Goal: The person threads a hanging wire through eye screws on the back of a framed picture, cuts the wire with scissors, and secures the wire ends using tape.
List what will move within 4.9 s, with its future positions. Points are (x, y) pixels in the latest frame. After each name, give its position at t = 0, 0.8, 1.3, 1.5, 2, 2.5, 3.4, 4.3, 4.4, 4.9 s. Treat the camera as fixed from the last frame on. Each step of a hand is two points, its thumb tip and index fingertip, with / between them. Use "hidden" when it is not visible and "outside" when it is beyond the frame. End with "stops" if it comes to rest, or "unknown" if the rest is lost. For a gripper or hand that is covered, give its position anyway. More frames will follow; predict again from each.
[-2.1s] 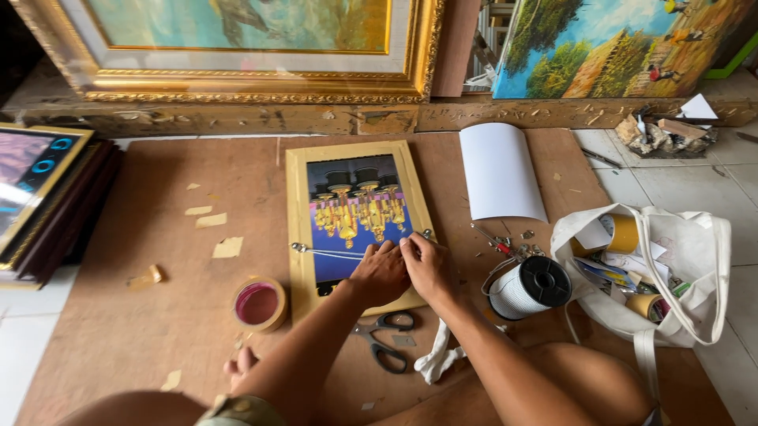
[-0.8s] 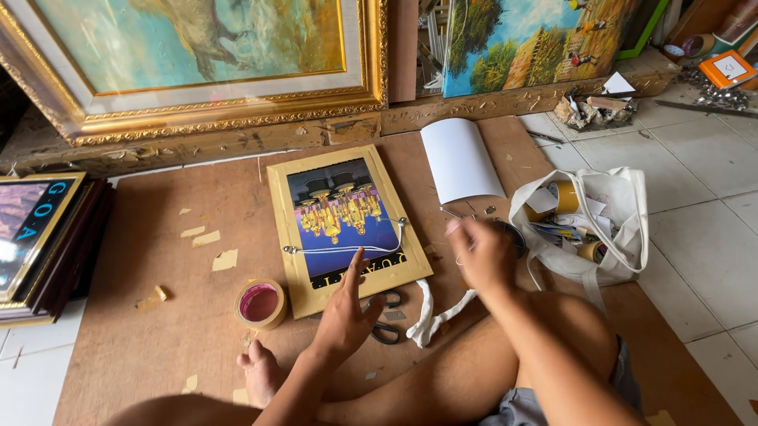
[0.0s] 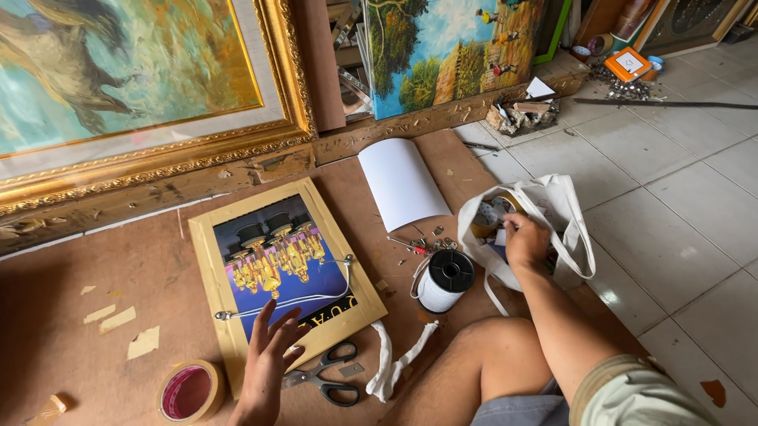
brown tape roll with white core: (490, 217) (499, 238) (321, 271) (281, 316) (289, 315) (281, 321) (274, 323) stops
left hand: (288, 318)/(274, 297) (281, 321)/(272, 300) (285, 317)/(286, 298) (292, 332)/(293, 312) (310, 337)/(310, 324) (306, 341)/(304, 330) (302, 339)/(300, 330) stops
right hand: (506, 227)/(502, 219) (494, 217)/(511, 212) (334, 267)/(328, 241) (300, 329)/(293, 276) (311, 328)/(294, 286) (309, 330)/(318, 313) (306, 327)/(320, 310) (311, 322)/(320, 309) (309, 315)/(316, 301) (317, 307)/(316, 291)

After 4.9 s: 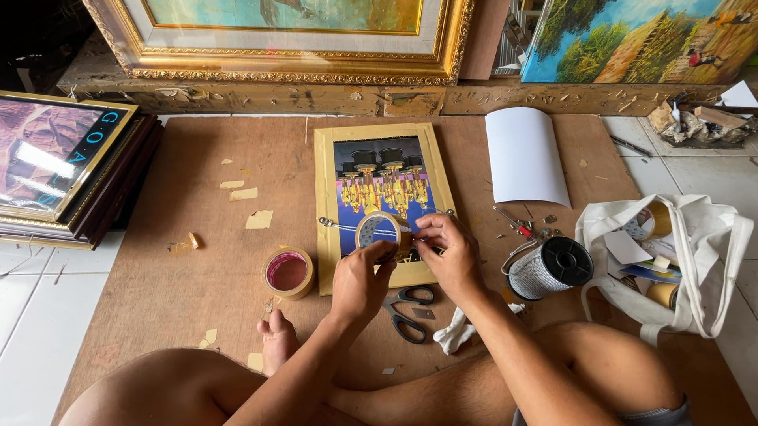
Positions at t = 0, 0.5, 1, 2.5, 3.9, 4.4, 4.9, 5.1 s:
brown tape roll with white core: (383, 237) (386, 240) (386, 240) (370, 247) (375, 308) (374, 306) (389, 293) (390, 294)
small gray blade: (424, 314) (424, 314) (424, 314) (424, 314) (424, 314) (421, 279) (417, 241) (414, 248)
left hand: (391, 265)/(396, 256) (391, 267)/(398, 259) (390, 267)/(397, 257) (383, 257)/(378, 256) (387, 294)/(383, 263) (386, 289)/(384, 257) (399, 278)/(399, 243) (400, 279)/(400, 243)
right hand: (418, 242)/(424, 227) (420, 240)/(416, 228) (427, 244)/(435, 241) (408, 247)/(430, 232) (427, 317)/(426, 306) (423, 324)/(423, 322) (422, 253)/(421, 250) (421, 249)/(418, 248)

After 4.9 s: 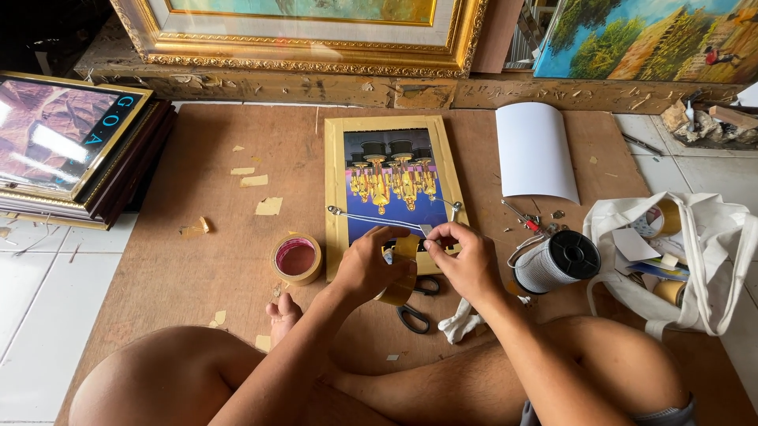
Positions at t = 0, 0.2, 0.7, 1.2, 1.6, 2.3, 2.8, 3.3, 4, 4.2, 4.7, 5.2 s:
brown tape roll with white core: (397, 282) (397, 283) (400, 284) (400, 286) (397, 291) (421, 324) stops
small gray blade: (426, 231) (424, 237) (415, 243) (412, 243) (432, 298) hidden hidden hidden hidden hidden hidden hidden
small piece of brown tape: hidden hidden hidden hidden (407, 245) (449, 213) (464, 190) (450, 195) (446, 195) (448, 195) (444, 196) (453, 190)
white hanging wire: (391, 221) (391, 221) (391, 221) (391, 221) (391, 221) (391, 221) (391, 221) (422, 152) (417, 157) (418, 157) (420, 154) (417, 169)
left hand: (408, 266)/(409, 231) (409, 266)/(410, 232) (412, 268)/(413, 233) (412, 269)/(412, 233) (406, 280)/(410, 238) (415, 270)/(399, 219) (443, 210)/(451, 191) (435, 201)/(437, 199) (433, 199)/(431, 201) (433, 200)/(431, 203) (431, 198)/(431, 199) (462, 242)/(433, 219)
right hand: (430, 243)/(430, 240) (431, 238)/(427, 237) (415, 241)/(413, 244) (415, 243)/(413, 246) (435, 295)/(433, 296) (457, 211)/(470, 200) (471, 188)/(469, 175) (453, 195)/(446, 181) (444, 204)/(442, 178) (442, 206)/(439, 178) (442, 209)/(440, 176) (449, 194)/(449, 173)

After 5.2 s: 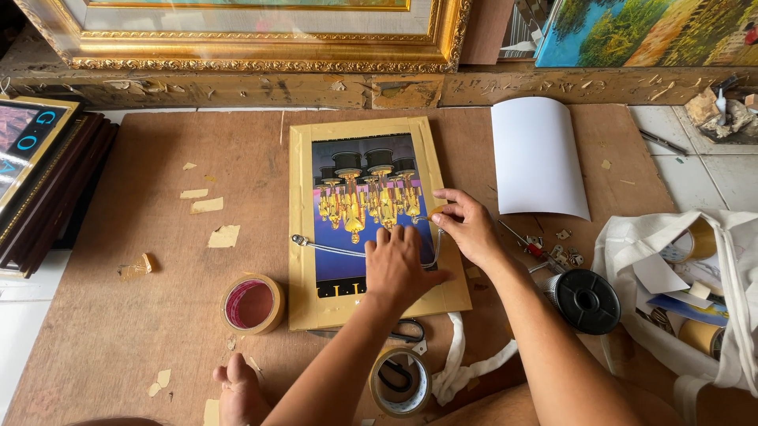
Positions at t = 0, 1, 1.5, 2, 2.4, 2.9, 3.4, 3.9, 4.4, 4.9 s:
small piece of brown tape: (438, 212) (425, 223) (425, 221) (418, 229) (416, 232) (415, 231) (416, 228) (416, 230) (397, 239) (408, 239)
white hanging wire: (353, 253) (333, 262) (335, 263) (336, 263) (335, 262) (336, 263) (334, 263) (336, 262) (377, 243) (349, 261)
left hand: (449, 276)/(415, 247) (402, 223)/(405, 230) (412, 231)/(411, 231) (410, 232)/(410, 233) (411, 229)/(410, 233) (410, 226)/(409, 234) (409, 229)/(411, 232) (410, 229)/(412, 231) (390, 252)/(391, 238) (357, 304)/(358, 287)
right hand: (433, 217)/(433, 191) (423, 229)/(419, 205) (423, 228)/(422, 205) (425, 228)/(418, 225) (410, 247)/(422, 238) (419, 237)/(421, 233) (419, 223)/(419, 225) (422, 236)/(418, 231) (403, 263)/(408, 257) (361, 363)/(363, 356)

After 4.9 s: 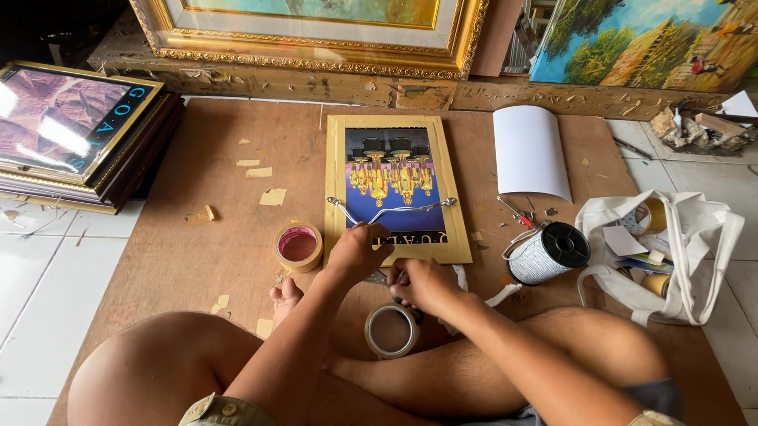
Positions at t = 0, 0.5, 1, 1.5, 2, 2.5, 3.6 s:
black-handled scissors: (391, 288) (396, 286) (424, 302) (460, 231) (469, 226) (466, 216) (452, 214)
small piece of brown tape: (424, 207) (424, 207) (424, 207) (424, 207) (444, 203) (439, 194) hidden
white hanging wire: (385, 211) (391, 210) (392, 210) (363, 225) (380, 217) (366, 215) (382, 218)
left hand: (388, 248)/(388, 237) (383, 217)/(386, 209) (369, 207)/(373, 200) (416, 222)/(419, 211) (441, 206)/(438, 205) (434, 188)/(434, 190) (436, 184)/(435, 188)
right hand: (391, 293)/(392, 289) (415, 306)/(419, 291) (447, 318)/(446, 305) (453, 215)/(448, 247) (471, 206)/(464, 246) (477, 201)/(458, 242) (461, 197)/(439, 234)

